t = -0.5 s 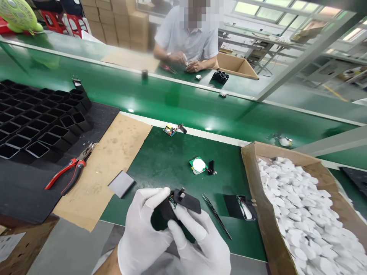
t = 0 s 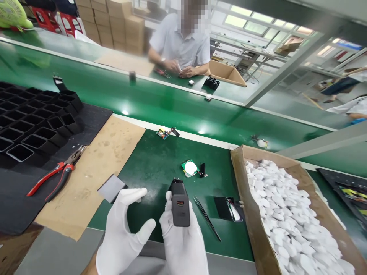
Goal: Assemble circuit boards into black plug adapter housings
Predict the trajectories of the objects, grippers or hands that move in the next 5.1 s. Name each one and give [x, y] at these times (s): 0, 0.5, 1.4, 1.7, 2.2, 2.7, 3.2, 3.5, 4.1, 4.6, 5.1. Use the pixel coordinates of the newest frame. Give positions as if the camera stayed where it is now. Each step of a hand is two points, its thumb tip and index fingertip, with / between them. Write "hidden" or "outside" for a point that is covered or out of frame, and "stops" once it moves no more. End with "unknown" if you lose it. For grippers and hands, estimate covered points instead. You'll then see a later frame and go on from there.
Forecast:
black adapter housing: [167, 208] [175, 201] [164, 199] [161, 199] [162, 198] [162, 200] [162, 201] [161, 200] [189, 197] [184, 197] [162, 205]
green circuit board with white pad and plug cap: [176, 196] [183, 186] [169, 195] [166, 197] [165, 196] [165, 198] [165, 199] [164, 197] hidden hidden [172, 200]
left hand: [151, 213]/[144, 193] [146, 208]/[145, 194] [137, 202]/[138, 191] [137, 202]/[138, 191] [149, 207]/[156, 185] [149, 207]/[157, 188] [149, 210]/[157, 187] [150, 211]/[158, 187] [148, 207]/[153, 189] [150, 208]/[154, 189] [154, 209]/[157, 189]

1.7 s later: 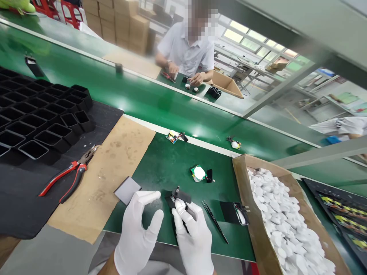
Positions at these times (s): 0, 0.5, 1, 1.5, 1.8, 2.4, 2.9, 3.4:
black adapter housing: [175, 205] [175, 204] [175, 205] [176, 206] [174, 205] [202, 203] [197, 203] [175, 210]
left hand: [157, 208]/[158, 196] [164, 212]/[171, 191] [164, 212]/[172, 194] [165, 215]/[173, 192] [165, 216]/[173, 193] [163, 212]/[167, 194] [165, 213]/[169, 195] [168, 214]/[172, 195]
right hand: [182, 211]/[176, 203] [179, 210]/[176, 202] [180, 213]/[180, 204] [178, 213]/[179, 205] [180, 213]/[177, 202] [207, 205]/[203, 193] [205, 205]/[201, 196] [179, 216]/[182, 205]

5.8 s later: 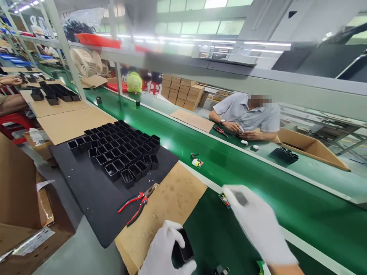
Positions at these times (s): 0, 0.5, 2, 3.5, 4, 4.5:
black adapter housing: [183, 249] hidden outside stops
green circuit board with white pad and plug cap: [197, 163] [191, 155] outside hidden outside outside
right hand: [224, 193]/[224, 192] [187, 154]/[191, 156] outside unknown

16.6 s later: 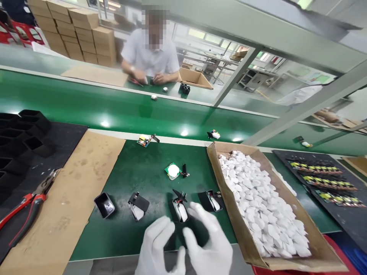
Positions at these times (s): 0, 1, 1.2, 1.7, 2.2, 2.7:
black adapter housing: [179, 210] [179, 219] [178, 219] [177, 225] [179, 222] [177, 221]
green circuit board with white pad and plug cap: [181, 209] [186, 214] [185, 216] [182, 218] [183, 215] [179, 214]
left hand: [169, 241]/[170, 225] [175, 219]/[172, 203] [173, 217]/[171, 205] [170, 223]/[178, 201] [172, 222]/[181, 200] [170, 220]/[177, 198]
right hand: [190, 219]/[193, 203] [181, 209]/[178, 203] [182, 210]/[181, 205] [182, 215]/[181, 207] [189, 228]/[183, 209] [184, 219]/[180, 206]

